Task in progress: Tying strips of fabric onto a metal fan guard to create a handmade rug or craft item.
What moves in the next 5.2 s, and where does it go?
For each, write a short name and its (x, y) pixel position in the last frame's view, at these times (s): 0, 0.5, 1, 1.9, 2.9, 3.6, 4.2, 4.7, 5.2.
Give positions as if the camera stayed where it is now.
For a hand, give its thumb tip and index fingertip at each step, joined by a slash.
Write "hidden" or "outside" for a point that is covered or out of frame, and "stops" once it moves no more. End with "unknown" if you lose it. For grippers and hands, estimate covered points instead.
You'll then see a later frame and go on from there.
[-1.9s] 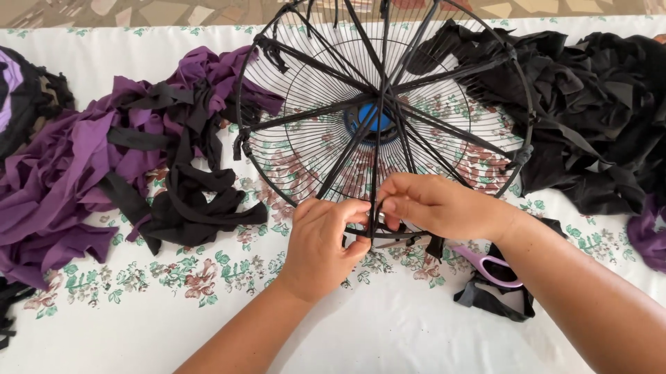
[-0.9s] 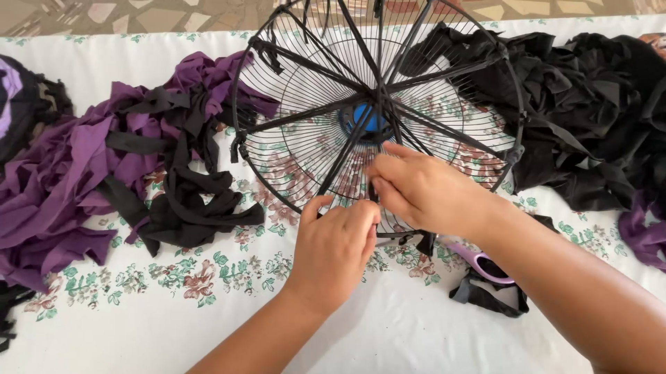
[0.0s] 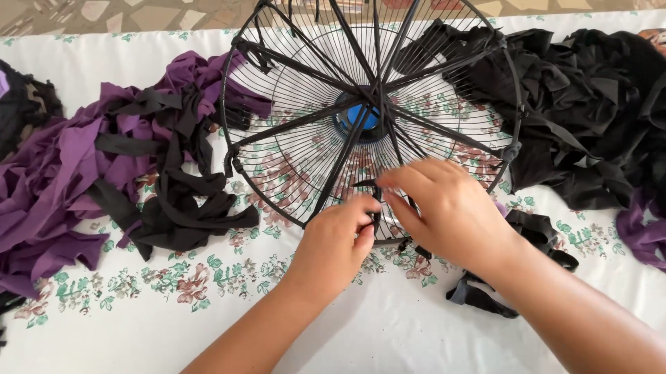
round black wire fan guard: (368, 110) (365, 106) (359, 106) (362, 108) (359, 108) (374, 109) (366, 113) (392, 112) (387, 110)
knotted black fabric strip: (375, 197) (376, 215) (377, 217) (381, 213) (382, 218) (360, 238) (376, 206) (361, 201) (358, 200)
left hand: (371, 230)/(372, 207) (374, 235)/(362, 205) (374, 234)/(360, 211) (374, 231)/(376, 220) (380, 231)/(376, 232) (366, 204)/(367, 189) (374, 241)/(387, 226) (374, 248)/(360, 230) (373, 247)/(356, 238)
right hand: (391, 198)/(387, 184) (388, 242)/(391, 238) (387, 249)/(386, 232) (393, 231)/(396, 227) (392, 235)/(399, 233) (388, 304)/(390, 295) (421, 218)/(411, 193) (421, 79)/(398, 63) (391, 79)/(369, 54)

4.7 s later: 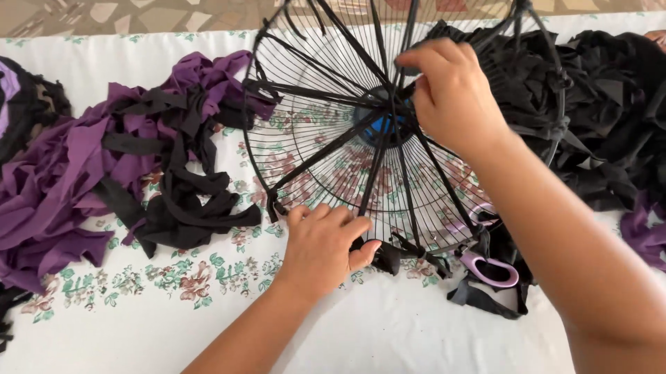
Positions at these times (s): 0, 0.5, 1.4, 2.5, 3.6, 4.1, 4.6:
round black wire fan guard: (398, 112) (392, 110) (392, 112) (391, 111) (356, 88) stops
lilac-handled scissors: (473, 260) (473, 260) (473, 260) (473, 260) (473, 260) (443, 237) (423, 197)
knotted black fabric strip: (365, 199) (362, 199) (363, 200) (372, 184) hidden hidden hidden
left hand: (378, 246)/(364, 228) (376, 245)/(359, 236) (377, 244)/(362, 234) (388, 257)/(373, 194) (354, 210)/(377, 185) (302, 210)/(321, 192) (378, 260)/(390, 258)
right hand: (427, 80)/(404, 64) (397, 80)/(375, 55) (434, 79)/(413, 58) (411, 157)/(390, 143) (469, 207)/(447, 188) (451, 250)/(437, 227) (490, 212)/(485, 206)

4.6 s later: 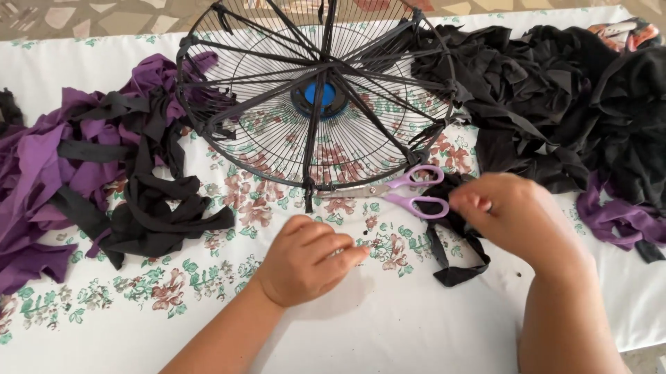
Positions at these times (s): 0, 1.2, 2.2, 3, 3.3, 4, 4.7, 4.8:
lilac-handled scissors: (395, 191) (368, 223) (468, 158) (480, 158) stops
long black fabric strip: (456, 249) (350, 255) (359, 217) (362, 216) (352, 263) (307, 250) (373, 243) (371, 262)
left hand: (352, 255)/(363, 252) (291, 243)/(307, 262) (257, 224)/(271, 236) (321, 239)/(327, 231) (337, 249)/(340, 204) (351, 253)/(345, 216) (375, 277)/(378, 283) (377, 276)/(376, 283)
right hand: (458, 203)/(454, 197) (377, 217)/(372, 195) (479, 206)/(457, 190) (415, 238)/(408, 211) (400, 246)/(389, 221) (421, 237)/(407, 218) (406, 232)/(401, 202) (390, 271)/(375, 233)

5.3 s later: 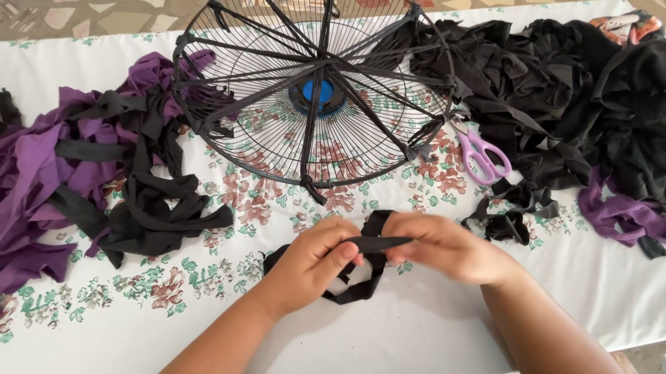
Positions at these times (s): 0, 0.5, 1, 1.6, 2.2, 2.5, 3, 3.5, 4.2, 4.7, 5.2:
long black fabric strip: (366, 247) (368, 236) (362, 240) (386, 239) (383, 232) (376, 233) (371, 239) (385, 233) (371, 253) (400, 231) (385, 221)
left hand: (356, 249)/(360, 261) (313, 219)/(316, 244) (347, 228)/(351, 243) (324, 224)/(320, 256) (344, 232)/(354, 246) (304, 205)/(310, 230) (338, 226)/(345, 242) (322, 221)/(327, 247) (363, 255)/(369, 257) (354, 252)/(367, 222) (335, 227)/(341, 231)
right hand: (389, 258)/(381, 262) (496, 139)/(496, 174) (386, 233)/(380, 225) (498, 129)/(496, 161) (475, 193)/(453, 211) (475, 146)/(478, 176) (403, 207)/(399, 195) (495, 148)/(498, 182) (385, 252)/(381, 252) (488, 166)/(474, 177) (509, 153)/(504, 189)

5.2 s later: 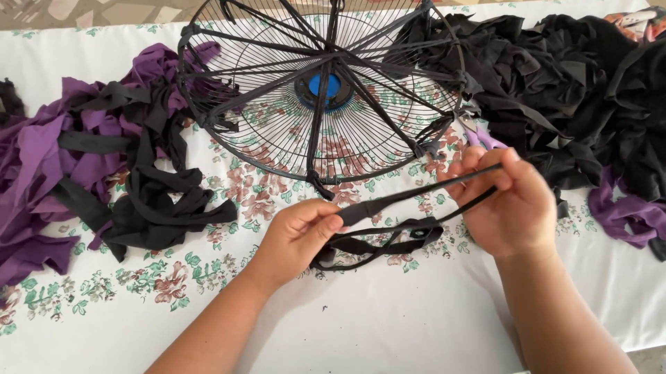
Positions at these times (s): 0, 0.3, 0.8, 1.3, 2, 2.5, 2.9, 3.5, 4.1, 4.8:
long black fabric strip: (390, 218) (392, 218) (384, 225) (381, 219) (370, 236) (392, 208) (370, 228) (400, 211) (408, 211) (403, 235)
left hand: (340, 224)/(345, 228) (338, 223)/(347, 223) (335, 228)/(337, 229) (312, 211)/(315, 232) (354, 243)/(360, 248) (298, 200)/(305, 220) (359, 235)/(365, 239) (302, 198)/(310, 226) (344, 229)/(359, 236) (385, 265)/(387, 236)
right hand: (520, 150)/(513, 187) (506, 142)/(505, 180) (447, 166)/(461, 170) (521, 140)/(521, 179) (389, 243)/(387, 244) (536, 122)/(531, 155) (381, 241)/(379, 233) (537, 126)/(526, 154) (482, 165)/(486, 193) (457, 207)/(444, 234)

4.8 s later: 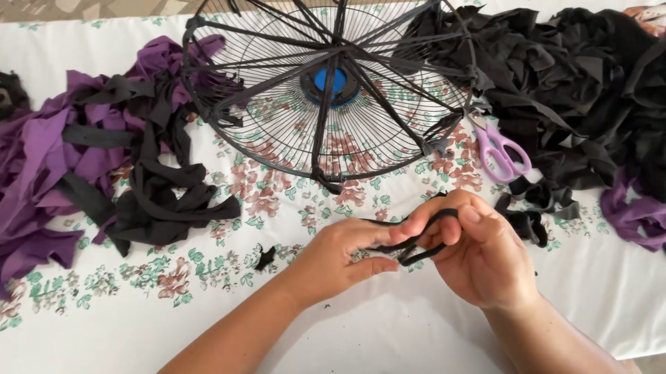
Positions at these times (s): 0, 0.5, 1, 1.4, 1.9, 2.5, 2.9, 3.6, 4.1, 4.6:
round black wire fan guard: (329, 71) (329, 71) (332, 76) (339, 78) stops
long black fabric strip: (411, 237) (390, 227) (379, 243) (380, 238) (401, 242) (374, 241) (397, 238) (356, 185) (354, 218) (357, 215)
left hand: (392, 267)/(395, 237) (362, 230)/(368, 225) (351, 216)/(356, 225) (344, 204)/(346, 207) (349, 204)/(354, 205) (346, 203)/(349, 207) (345, 203)/(350, 204) (353, 219)/(362, 225) (350, 231)/(357, 202) (352, 226)/(347, 224)
right hand: (469, 209)/(455, 237) (416, 231)/(414, 230) (397, 203)/(380, 188) (401, 202)/(384, 189) (448, 183)/(436, 174) (402, 208)/(377, 190) (403, 159)/(381, 145) (393, 99)/(398, 97) (371, 243)/(372, 240) (364, 223)/(353, 210)

